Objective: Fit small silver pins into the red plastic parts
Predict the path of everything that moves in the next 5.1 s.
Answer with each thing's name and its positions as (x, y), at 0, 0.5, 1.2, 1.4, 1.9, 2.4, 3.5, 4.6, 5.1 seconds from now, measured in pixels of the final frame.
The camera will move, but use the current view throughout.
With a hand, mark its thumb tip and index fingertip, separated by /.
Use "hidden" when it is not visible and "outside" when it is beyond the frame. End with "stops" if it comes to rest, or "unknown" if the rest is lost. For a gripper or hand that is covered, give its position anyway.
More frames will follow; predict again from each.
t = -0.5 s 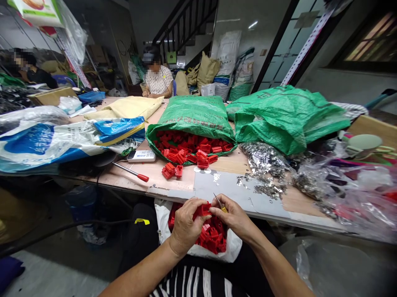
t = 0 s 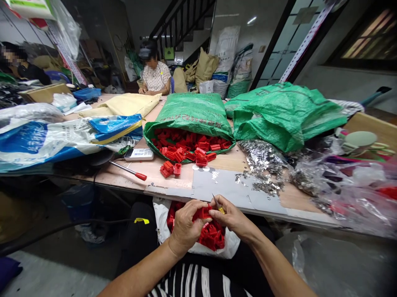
yellow-handled awl: (219, 207) (220, 208) (220, 198) (220, 196) (219, 190) hidden hidden (221, 206) (212, 200)
red plastic part: (203, 213) (203, 214) (197, 199) (194, 198) (195, 200) (196, 198) (199, 201) (202, 203) (197, 196)
left hand: (210, 216)/(210, 206) (211, 218)/(209, 206) (192, 194)/(196, 197) (190, 193)/(196, 196) (199, 200)/(195, 192) (199, 199)/(197, 185) (203, 202)/(202, 189) (208, 208)/(203, 193) (203, 203)/(200, 192)
right hand: (209, 209)/(213, 208) (214, 211)/(214, 209) (218, 182)/(217, 182) (218, 182)/(217, 183) (210, 189)/(213, 192) (204, 205)/(207, 208) (207, 209)/(209, 213) (209, 206)/(214, 205) (212, 198)/(207, 195)

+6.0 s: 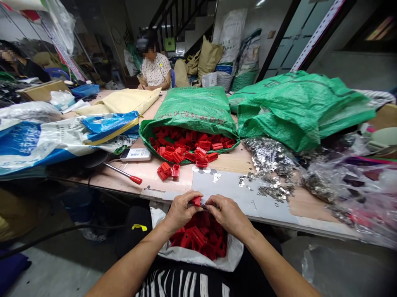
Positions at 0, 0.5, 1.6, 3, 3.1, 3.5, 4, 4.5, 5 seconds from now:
yellow-handled awl: (207, 206) (201, 207) hidden (191, 181) (194, 185) (212, 204) (218, 202) (224, 200) (231, 198)
red plastic part: (196, 200) (195, 201) (196, 211) hidden hidden hidden hidden hidden hidden
red plastic part: (175, 171) (175, 171) (175, 171) (179, 177) (180, 183) (190, 205) (193, 205) (194, 208) (196, 208)
left hand: (201, 209)/(204, 197) (202, 208)/(203, 197) (193, 200)/(195, 203) (178, 195)/(177, 194) (180, 196)/(176, 190) (193, 207)/(194, 198) (197, 206)/(193, 197) (201, 211)/(195, 203) (203, 214)/(197, 202)
right hand: (210, 205)/(206, 208) (207, 206)/(203, 206) (205, 216)/(196, 205) (184, 181)/(183, 183) (186, 186)/(186, 188) (203, 201)/(204, 205) (252, 190)/(250, 188) (249, 188)/(248, 187) (221, 200)/(225, 202)

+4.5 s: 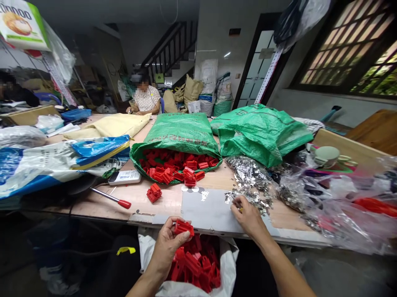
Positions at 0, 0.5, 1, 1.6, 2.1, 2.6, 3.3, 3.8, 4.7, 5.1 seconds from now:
yellow-handled awl: (211, 217) (217, 214) (212, 223) (199, 233) (200, 233) (206, 232) stops
red plastic part: (184, 229) (185, 228) (183, 230) (183, 236) (184, 238) (183, 235) (185, 237) (185, 237) (185, 242) (186, 239)
left hand: (190, 231)/(184, 223) (192, 234)/(186, 222) (192, 234)/(187, 222) (190, 238)/(188, 223) (190, 239)/(191, 226) (190, 237)/(187, 223) (190, 239)/(192, 227) (192, 240)/(189, 226) stops
right hand: (233, 204)/(232, 202) (208, 217)/(212, 219) (200, 223)/(203, 225) (195, 232)/(194, 236) (195, 232)/(194, 239) (195, 231)/(197, 236) (196, 233)/(199, 239) (195, 232)/(198, 239) (191, 233)/(198, 234) (193, 232)/(198, 235)

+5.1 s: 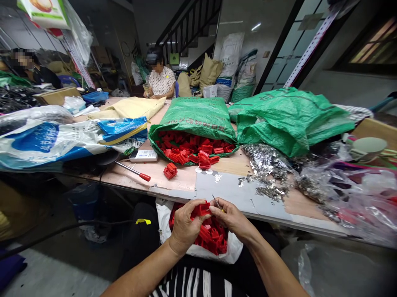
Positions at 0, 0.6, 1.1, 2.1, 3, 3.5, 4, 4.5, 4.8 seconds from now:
yellow-handled awl: (220, 206) (217, 209) (219, 207) (231, 184) (224, 176) (227, 176) (229, 176) (228, 185) (221, 191)
red plastic part: (202, 210) (203, 217) (204, 210) (205, 188) (204, 187) (204, 187) (204, 187) (202, 193) (203, 197)
left hand: (208, 214)/(206, 203) (210, 222)/(210, 209) (208, 215)/(205, 204) (208, 191)/(207, 182) (208, 191)/(207, 182) (208, 190)/(206, 181) (207, 191)/(206, 181) (208, 196)/(204, 188) (210, 200)/(206, 192)
right hand: (209, 206)/(212, 210) (211, 212)/(211, 211) (217, 209)/(213, 208) (227, 185)/(224, 185) (222, 179)/(221, 179) (225, 177)/(223, 176) (226, 176)/(223, 177) (220, 181)/(218, 182) (210, 188)/(209, 189)

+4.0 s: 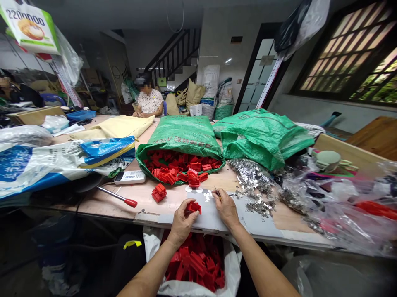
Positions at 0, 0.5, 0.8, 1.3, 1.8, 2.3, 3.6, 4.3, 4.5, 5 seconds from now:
yellow-handled awl: (218, 193) (217, 203) (211, 212) (214, 219) (215, 216) (210, 220) (197, 224) (202, 229) (206, 230) (212, 219)
red plastic part: (194, 208) (192, 215) (193, 220) (195, 222) (195, 219) (190, 214) (191, 215) (191, 221) (196, 226) (198, 234)
left hand: (198, 212)/(196, 201) (198, 218)/(194, 209) (200, 223)/(196, 214) (201, 226)/(200, 213) (201, 226)/(197, 209) (195, 220)/(195, 209) (194, 220)/(198, 207) (196, 219)/(193, 219) (194, 219)/(190, 226) (195, 225)/(193, 230)
right hand: (215, 193)/(213, 194) (209, 200)/(208, 201) (200, 209)/(199, 210) (202, 217)/(202, 216) (206, 215)/(204, 214) (207, 219)/(201, 216) (203, 221)/(199, 223) (205, 227)/(198, 218) (204, 231)/(194, 219) (207, 229)/(197, 231)

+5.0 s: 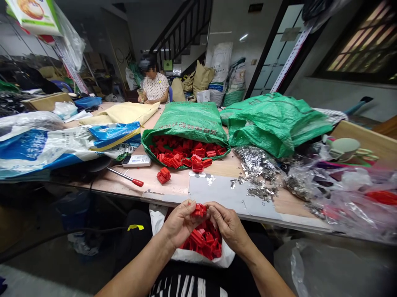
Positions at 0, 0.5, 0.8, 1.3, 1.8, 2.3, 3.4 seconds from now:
yellow-handled awl: (213, 200) (218, 194) (221, 190) hidden hidden hidden (204, 189)
red plastic part: (163, 176) (163, 176) (163, 176) (163, 176) (163, 176) (166, 175) (181, 182)
red plastic part: hidden (198, 168) (198, 168) (198, 168) (199, 170) (191, 179) (194, 184)
left hand: (197, 203)/(195, 208) (192, 204)/(190, 204) (187, 201)/(185, 200) (182, 196)/(180, 197) (183, 197)/(182, 199) (170, 181)/(166, 168) (182, 182)/(182, 175)
right hand: (208, 207)/(199, 209) (212, 203)/(207, 202) (216, 189)/(212, 185) (203, 173)/(200, 170) (203, 175)/(200, 172) (197, 180)/(195, 181) (201, 187)/(197, 185)

